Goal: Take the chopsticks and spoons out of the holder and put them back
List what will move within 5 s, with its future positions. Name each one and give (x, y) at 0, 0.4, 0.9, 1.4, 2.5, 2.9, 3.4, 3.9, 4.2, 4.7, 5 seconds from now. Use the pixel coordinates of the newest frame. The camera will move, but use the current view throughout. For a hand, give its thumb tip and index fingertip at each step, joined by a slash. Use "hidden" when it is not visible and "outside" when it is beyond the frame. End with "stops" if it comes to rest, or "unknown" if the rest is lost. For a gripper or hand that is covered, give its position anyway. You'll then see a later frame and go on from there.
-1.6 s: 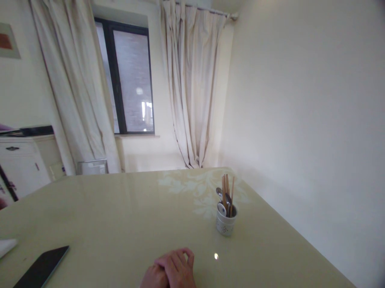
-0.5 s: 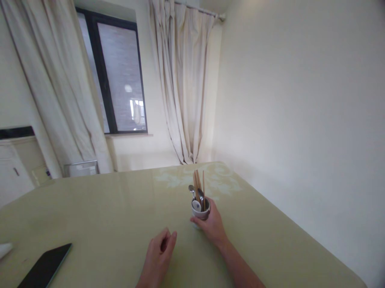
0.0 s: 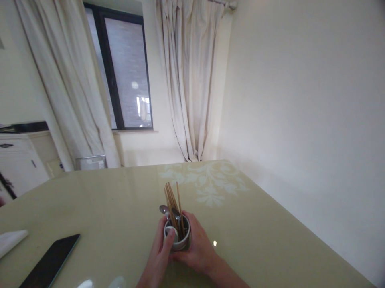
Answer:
gray utensil holder: (179, 238) (179, 245) (181, 253) (187, 262) (186, 263) (187, 263) (187, 268) (182, 271) stops
bunch of wooden chopsticks: (173, 208) (180, 214) (181, 216) (186, 219) (185, 219) (187, 218) (186, 220) (187, 220) (187, 220) (188, 224) (189, 226)
long metal spoon: (165, 212) (172, 212) (173, 216) (178, 219) (176, 221) (178, 223) (177, 224) (174, 225) stops
long metal spoon: (176, 216) (182, 220) (184, 224) (189, 230) (189, 231) (188, 231) (189, 234) (186, 233) (188, 236) (181, 237) (179, 239)
white ceramic spoon: (170, 234) (170, 238) (172, 242) (178, 249) (177, 252) (176, 257) (177, 269) (181, 272) stops
left hand: (170, 226)/(169, 215) (173, 230)/(176, 218) (174, 233)/(174, 220) (178, 241)/(176, 225) (180, 241)/(176, 223) (183, 239)/(182, 223) (182, 235)/(185, 222) (184, 241)/(183, 225) (180, 252)/(189, 221) (183, 211)/(185, 200) (199, 208)/(198, 213)
right hand: (169, 259)/(179, 212) (177, 257)/(182, 211) (190, 219)/(187, 216) (186, 220)/(189, 229) (187, 220)/(192, 228) (185, 221)/(190, 230) (185, 223)/(190, 229) (184, 225)/(181, 223) (183, 226)/(181, 226) (183, 228)/(178, 225) (180, 232)/(177, 231)

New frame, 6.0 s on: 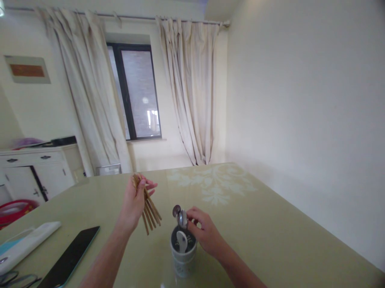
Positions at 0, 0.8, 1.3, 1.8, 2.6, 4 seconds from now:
bunch of wooden chopsticks: (147, 205) (146, 227) (155, 231) (169, 221) (162, 236) (162, 236)
long metal spoon: (177, 214) (177, 214) (177, 214) (177, 214) (177, 214) (174, 224)
long metal spoon: (183, 224) (181, 223) (181, 224) (181, 224) (179, 222) (199, 212)
left hand: (147, 176)/(145, 180) (159, 216)/(160, 216) (173, 225)/(170, 224) (171, 227)/(171, 213) (178, 232)/(186, 215) (178, 219)/(183, 221)
right hand: (184, 222)/(181, 226) (184, 218)/(184, 227) (185, 218)/(184, 226) (185, 217)/(184, 227) (190, 226)/(179, 222) (208, 200)/(207, 200)

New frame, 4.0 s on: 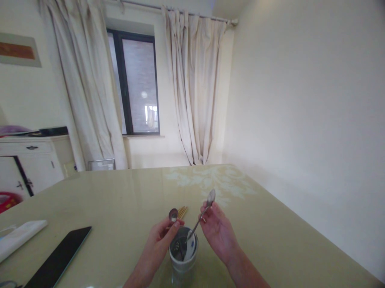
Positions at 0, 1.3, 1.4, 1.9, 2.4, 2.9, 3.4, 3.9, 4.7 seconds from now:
long metal spoon: (176, 228) (165, 220) (165, 220) (160, 226) (151, 240) stops
long metal spoon: (202, 215) (191, 206) (186, 208) (177, 214) (151, 216) (157, 220) (157, 220) (158, 221) (159, 225)
white ceramic spoon: (191, 246) (191, 246) (191, 246) (191, 246) (191, 246) (186, 244) (186, 244) (186, 244) (186, 236)
left hand: (180, 223)/(183, 224) (162, 222)/(165, 225) (161, 217)/(165, 219) (175, 216)/(182, 214) (144, 218)/(149, 219) (148, 223)/(155, 221) (147, 224)/(153, 223) (149, 224)/(154, 224) (180, 229)/(185, 226)
right hand: (212, 204)/(210, 203) (206, 202)/(207, 202) (205, 203)/(205, 203) (194, 211)/(192, 207) (185, 224)/(187, 224) (184, 230)/(189, 228) (185, 230)/(187, 231) (186, 230)/(186, 230) (193, 221)/(192, 223)

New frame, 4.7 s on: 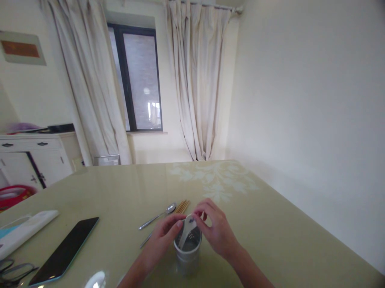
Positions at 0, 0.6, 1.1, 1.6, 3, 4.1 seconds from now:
gray utensil holder: (188, 250) (188, 250) (188, 250) (188, 250) (184, 223) (180, 216)
white ceramic spoon: (187, 228) (185, 210) (156, 205) (159, 207) stops
left hand: (182, 222)/(187, 219) (173, 207)/(173, 204) (145, 207)/(149, 207) (147, 212)/(151, 210) (167, 223)/(170, 220) (160, 210)/(161, 219)
right hand: (194, 214)/(194, 217) (195, 203)/(196, 207) (194, 202)/(193, 208) (203, 209)/(184, 215) (185, 232)/(188, 206) (193, 209)/(203, 215)

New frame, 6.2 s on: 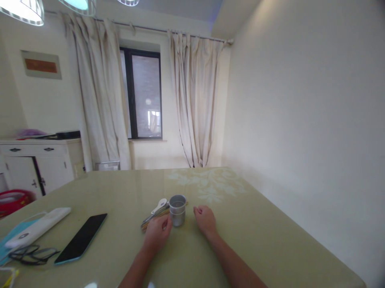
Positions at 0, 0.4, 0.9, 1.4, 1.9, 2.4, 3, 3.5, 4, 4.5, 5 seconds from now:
gray utensil holder: (177, 210) (177, 210) (178, 211) (189, 211) (194, 207) (189, 211) (186, 221) (187, 221) (193, 226) stops
single wooden chopstick: hidden hidden hidden hidden hidden hidden (174, 194) (200, 195) (199, 199) (196, 201) (192, 201)
left hand: (171, 216)/(165, 230) (157, 201)/(158, 203) (168, 202)/(166, 198) (169, 206)/(170, 207) (169, 215)/(170, 216) (169, 215)/(171, 218) (172, 203)/(171, 205) (180, 210)/(182, 201) (180, 204)/(190, 208) (167, 215)/(167, 217) (172, 212)/(173, 215)
right hand: (197, 207)/(201, 217) (198, 203)/(205, 213) (198, 202)/(203, 213) (185, 219)/(190, 204) (192, 212)/(197, 202) (187, 220)/(190, 204) (182, 238)/(188, 199) (207, 194)/(202, 198) (200, 196)/(199, 193) (197, 197)/(193, 198) (195, 200)/(192, 206)

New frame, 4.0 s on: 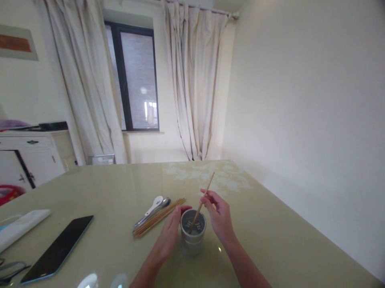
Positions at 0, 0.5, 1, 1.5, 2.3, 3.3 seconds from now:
single wooden chopstick: (202, 203) (197, 206) (192, 206) stops
single wooden chopstick: hidden hidden (171, 207) (208, 192) (197, 200) (194, 205)
left hand: (178, 205)/(189, 208) (163, 214)/(164, 216) (169, 211)/(170, 214) (166, 209)/(170, 208) (163, 215)/(162, 216) (183, 216)/(189, 212)
right hand: (202, 196)/(200, 191) (198, 197)/(193, 196) (195, 199)/(192, 205) (213, 188)/(212, 189) (198, 197)/(196, 201) (194, 199)/(191, 204)

